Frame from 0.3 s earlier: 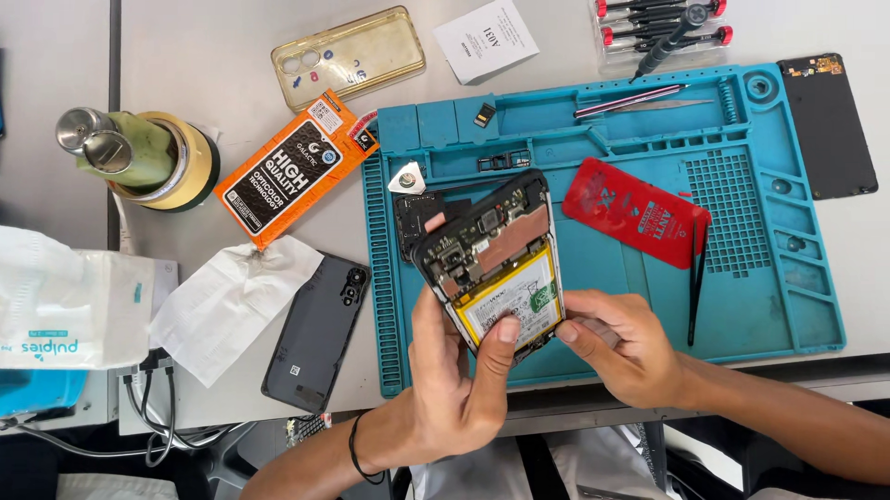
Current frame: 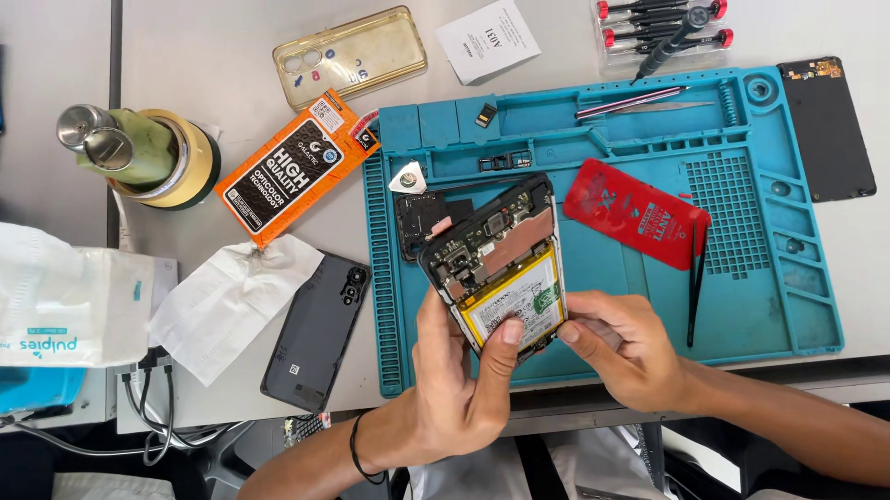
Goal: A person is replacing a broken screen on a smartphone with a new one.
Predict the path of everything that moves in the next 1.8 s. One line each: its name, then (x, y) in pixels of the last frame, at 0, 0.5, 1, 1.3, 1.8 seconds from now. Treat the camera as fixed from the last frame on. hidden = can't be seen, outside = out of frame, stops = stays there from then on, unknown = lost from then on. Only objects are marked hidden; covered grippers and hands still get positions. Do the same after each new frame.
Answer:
opened smartphone with exposed battery and circuit board: (499, 272) (484, 263) stops

